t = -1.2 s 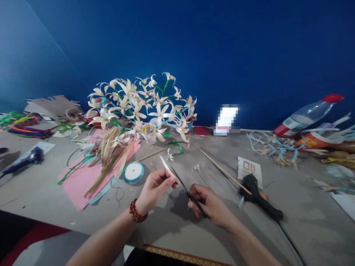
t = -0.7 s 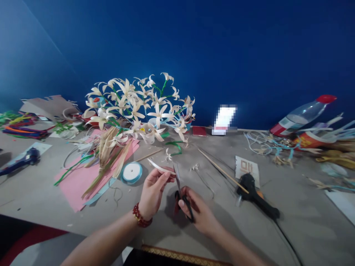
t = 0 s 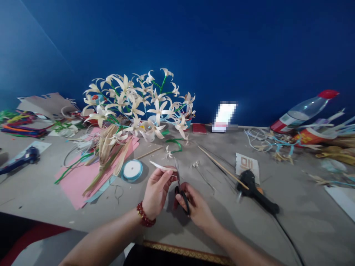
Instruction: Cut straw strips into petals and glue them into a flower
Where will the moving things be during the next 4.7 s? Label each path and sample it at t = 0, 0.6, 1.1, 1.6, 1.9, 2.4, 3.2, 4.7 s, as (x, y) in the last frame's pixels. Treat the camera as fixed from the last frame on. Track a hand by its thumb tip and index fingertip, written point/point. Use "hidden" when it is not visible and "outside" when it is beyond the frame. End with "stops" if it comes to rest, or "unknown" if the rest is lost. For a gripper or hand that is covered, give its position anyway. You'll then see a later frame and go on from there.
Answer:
black-handled scissors: (180, 189) (182, 190) (181, 190) (183, 188) (186, 191) stops
pale straw strip: (164, 168) (165, 168) (164, 169) (164, 166) (169, 165) (170, 167) (171, 165) (172, 168)
left hand: (172, 171)/(172, 171) (171, 170)/(172, 171) (171, 171)/(172, 171) (171, 172)/(174, 174) (174, 176)/(177, 183) (174, 176)/(174, 185) stops
right hand: (175, 194)/(179, 198) (181, 196)/(183, 197) (178, 195)/(182, 198) (181, 193)/(186, 197) (188, 200)/(192, 198) (186, 201)/(194, 199) (183, 201)/(192, 201) (184, 198)/(195, 200)

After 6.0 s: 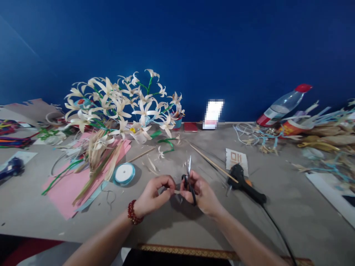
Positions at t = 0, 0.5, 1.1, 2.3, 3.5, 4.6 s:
black-handled scissors: (188, 180) (188, 179) (176, 190) (178, 192) (184, 182) (175, 193)
pale straw strip: (177, 192) (172, 182) (159, 172) (158, 172) (172, 183) (166, 178)
left hand: (174, 190)/(173, 194) (174, 183)/(172, 186) (162, 174)/(161, 177) (163, 175)/(159, 177) (174, 184)/(170, 191) (168, 179)/(164, 185)
right hand: (178, 194)/(185, 184) (177, 191)/(185, 183) (176, 198)/(184, 196) (175, 200)/(185, 197) (177, 189)/(183, 186) (173, 199)/(181, 199)

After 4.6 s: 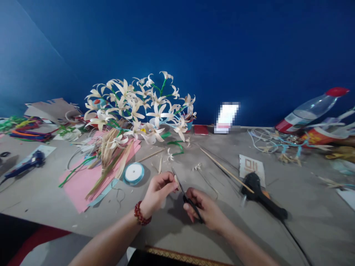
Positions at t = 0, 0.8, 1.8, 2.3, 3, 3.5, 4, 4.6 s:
black-handled scissors: (186, 198) (199, 185) (189, 194) (187, 196) (189, 198) (190, 197) (190, 195) (196, 198)
pale straw strip: (177, 182) (187, 199) (172, 177) (171, 177) (171, 176) (170, 176) (170, 175) (177, 183)
left hand: (178, 183)/(174, 188) (187, 201)/(184, 205) (175, 178)/(173, 180) (174, 178)/(171, 179) (174, 178)/(170, 178) (174, 177)/(170, 179) (174, 177)/(172, 179) (181, 185)/(177, 187)
right hand: (184, 204)/(191, 205) (187, 196)/(194, 189) (187, 199)/(192, 199) (185, 203)/(192, 202) (185, 205)/(195, 203) (184, 208)/(197, 203) (183, 204)/(198, 202) (190, 210)/(204, 204)

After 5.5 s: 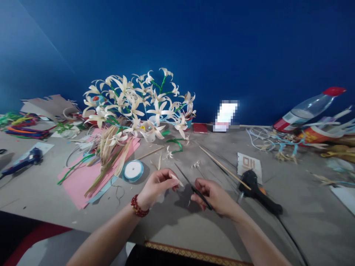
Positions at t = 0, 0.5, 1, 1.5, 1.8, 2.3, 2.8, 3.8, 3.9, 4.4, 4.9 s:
black-handled scissors: (194, 189) (192, 194) (194, 196) (193, 196) (194, 196) (193, 185) (188, 195) stops
pale straw strip: (177, 181) (176, 181) (177, 182) (177, 183) (177, 183) (177, 181) (181, 188) (199, 192) (197, 191) (200, 196) (200, 195)
left hand: (179, 180)/(176, 183) (181, 182)/(175, 185) (181, 184)/(177, 185) (180, 184)/(176, 185) (180, 183)/(176, 185) (179, 181)/(175, 183) (178, 184)/(178, 187) (201, 197)/(198, 195) (200, 195)/(197, 195) (192, 201)/(203, 200) (194, 196)/(196, 201)
right hand: (188, 198)/(202, 195) (187, 205)/(201, 200) (188, 207)/(202, 200) (188, 206)/(202, 201) (187, 207)/(202, 200) (187, 190)/(199, 191) (191, 202)/(194, 194) (202, 196)/(200, 206) (201, 196)/(199, 206) (204, 197)/(203, 212) (201, 199)/(200, 201)

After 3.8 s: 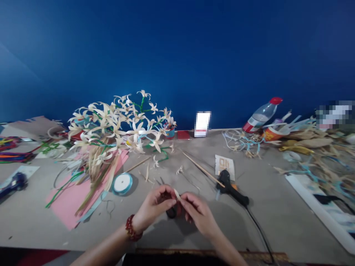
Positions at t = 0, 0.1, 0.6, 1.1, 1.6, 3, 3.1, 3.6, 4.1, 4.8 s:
pale straw strip: (177, 196) (176, 196) (178, 199) (178, 199) (177, 202) (180, 203) (181, 202) (182, 203) (181, 200) (181, 203)
left hand: (177, 201)/(176, 199) (176, 199)/(176, 199) (171, 205)/(180, 203) (174, 200)/(175, 204) (171, 200)/(172, 205) (174, 201)/(176, 207) (168, 196)/(170, 201) (175, 200)/(178, 207) (179, 200)/(180, 209) (173, 201)/(175, 205)
right hand: (180, 199)/(180, 208) (179, 199)/(180, 209) (181, 200)/(182, 213) (179, 202)/(179, 204) (182, 209)/(177, 210) (185, 206)/(182, 209) stops

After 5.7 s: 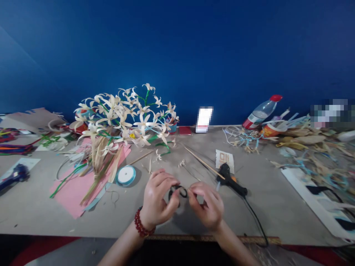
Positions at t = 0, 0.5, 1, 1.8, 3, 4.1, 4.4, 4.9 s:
pale straw strip: (188, 191) (189, 192) (192, 190) (186, 190) (182, 189) (182, 189) (178, 189) (177, 188)
left hand: (175, 190)/(181, 187) (175, 189)/(183, 186) (176, 189)/(181, 189) (183, 193)/(184, 194) (178, 191)/(181, 197) (178, 191)/(180, 197) stops
right hand: (192, 192)/(190, 196) (192, 192)/(191, 197) (194, 190)/(193, 193) (194, 191)/(188, 192) (186, 189)/(185, 191) (185, 190)/(184, 191) (199, 181)/(197, 183) (195, 183)/(192, 185)

